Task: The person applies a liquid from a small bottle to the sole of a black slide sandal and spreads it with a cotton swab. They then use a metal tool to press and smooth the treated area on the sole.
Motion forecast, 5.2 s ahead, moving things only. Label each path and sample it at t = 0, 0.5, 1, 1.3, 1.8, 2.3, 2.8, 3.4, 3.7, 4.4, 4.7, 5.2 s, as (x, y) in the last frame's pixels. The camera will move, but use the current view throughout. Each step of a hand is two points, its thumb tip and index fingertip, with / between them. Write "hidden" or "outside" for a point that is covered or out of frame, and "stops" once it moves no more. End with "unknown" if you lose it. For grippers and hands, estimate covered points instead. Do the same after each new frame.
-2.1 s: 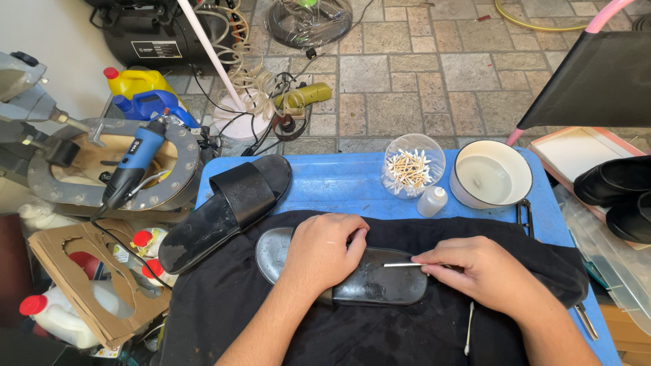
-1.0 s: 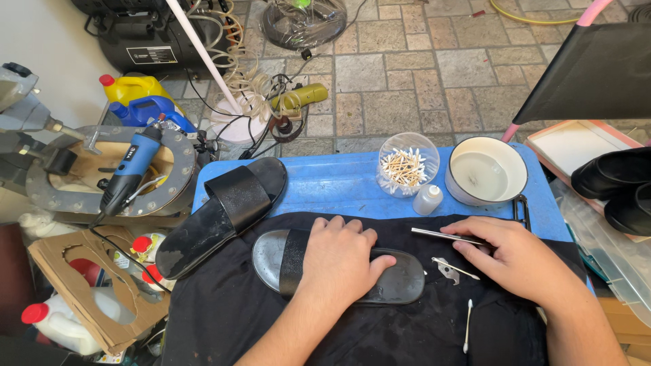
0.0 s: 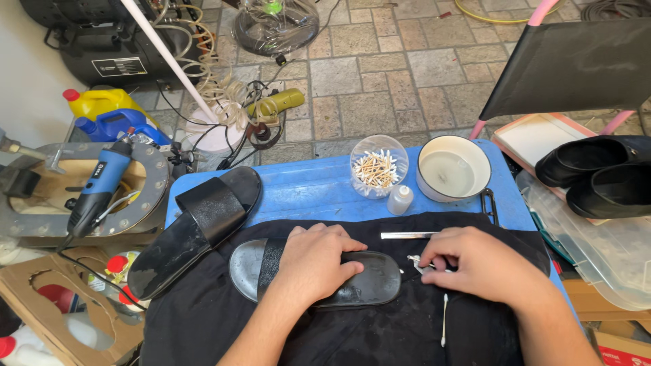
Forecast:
small flat metal tool: (424, 266) (423, 263) (385, 266) (377, 262) (373, 264) (374, 268) stops
cotton swab: (427, 264) (432, 258) (415, 260) (406, 261) (392, 262) (399, 254) (393, 261) (426, 248) stops
left hand: (360, 271)/(361, 252) (343, 280)/(375, 265) (346, 261)/(342, 246) (355, 262)/(339, 252) (321, 257)/(315, 236) stops
right hand: (427, 285)/(424, 265) (425, 274)/(422, 256) (390, 271)/(390, 272) (380, 265)/(381, 266) (376, 266)/(378, 264) (376, 270)/(380, 271) (377, 268)/(381, 269) (375, 274)/(380, 274) (376, 279)/(379, 269) (372, 278)/(374, 267) (373, 277)/(376, 268) (373, 278)/(377, 272)

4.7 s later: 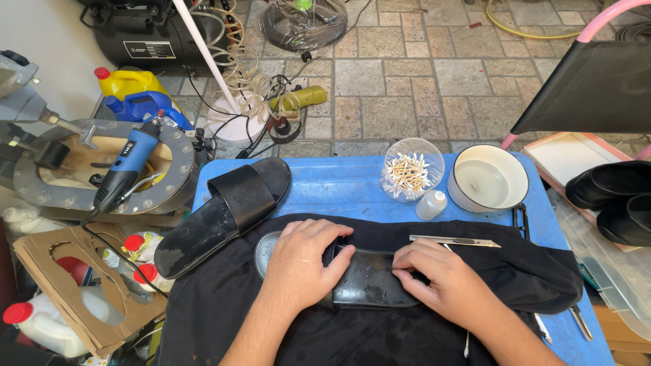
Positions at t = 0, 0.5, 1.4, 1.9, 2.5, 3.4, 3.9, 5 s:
small flat metal tool: (399, 269) (401, 271) (442, 254) hidden hidden hidden hidden hidden
left hand: (351, 250)/(348, 234) (351, 250)/(348, 234) (396, 269)/(379, 253) (396, 270)/(384, 256) (354, 324)/(351, 243) (350, 283)/(349, 245) (347, 273)/(348, 243) (348, 269)/(349, 244)
right hand: (398, 278)/(402, 269) (398, 279)/(404, 273) (446, 262)/(447, 251) (426, 267)/(423, 250) (402, 277)/(393, 249) (386, 267)/(400, 267) (384, 268)/(393, 263) (388, 274)/(399, 269)

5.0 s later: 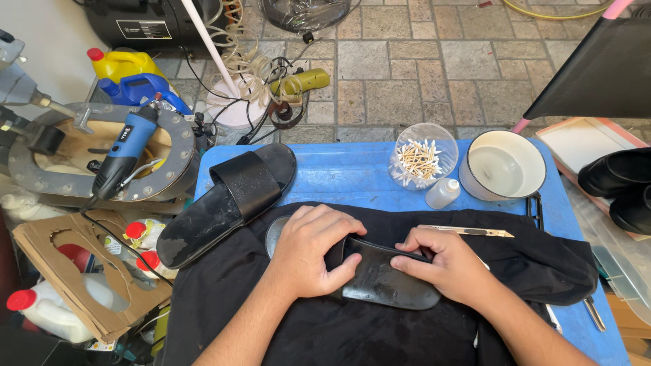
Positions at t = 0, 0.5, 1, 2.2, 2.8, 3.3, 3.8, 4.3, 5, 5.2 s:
black slide sandal with shiny footbed: (353, 265) (354, 268) (355, 268) (353, 270) (352, 269) (351, 253) (348, 246) stops
left hand: (356, 260)/(358, 233) (356, 262)/(357, 237) (357, 257)/(359, 235) (356, 253)/(357, 234) (356, 251)/(358, 232) (346, 236)/(348, 218) (387, 285)/(397, 248) (387, 285)/(398, 254) (388, 285)/(389, 265) (388, 284)/(406, 250)
right hand: (396, 264)/(407, 259) (400, 269)/(404, 262) (400, 272)/(403, 263) (401, 303)/(384, 251) (382, 296)/(383, 247) (411, 313)/(394, 231) (406, 286)/(401, 232) (408, 289)/(401, 240) stops

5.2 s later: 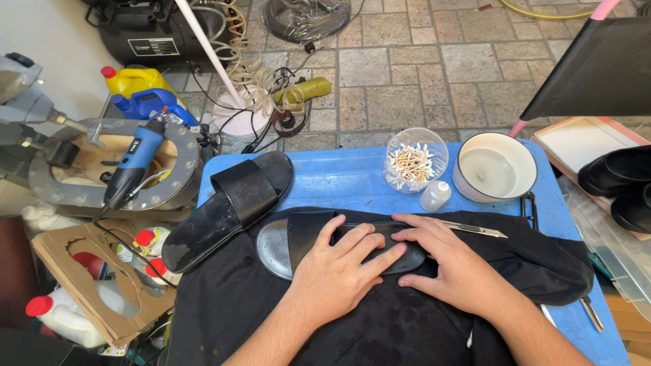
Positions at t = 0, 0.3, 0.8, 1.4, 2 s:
left hand: (380, 284)/(396, 250) (380, 284)/(372, 272) (379, 285)/(372, 271) (381, 282)/(387, 263) (383, 279)/(386, 259)
right hand: (403, 287)/(396, 239) (404, 286)/(396, 239) (402, 288)/(395, 241) (427, 271)/(420, 238) (448, 252)/(451, 236)

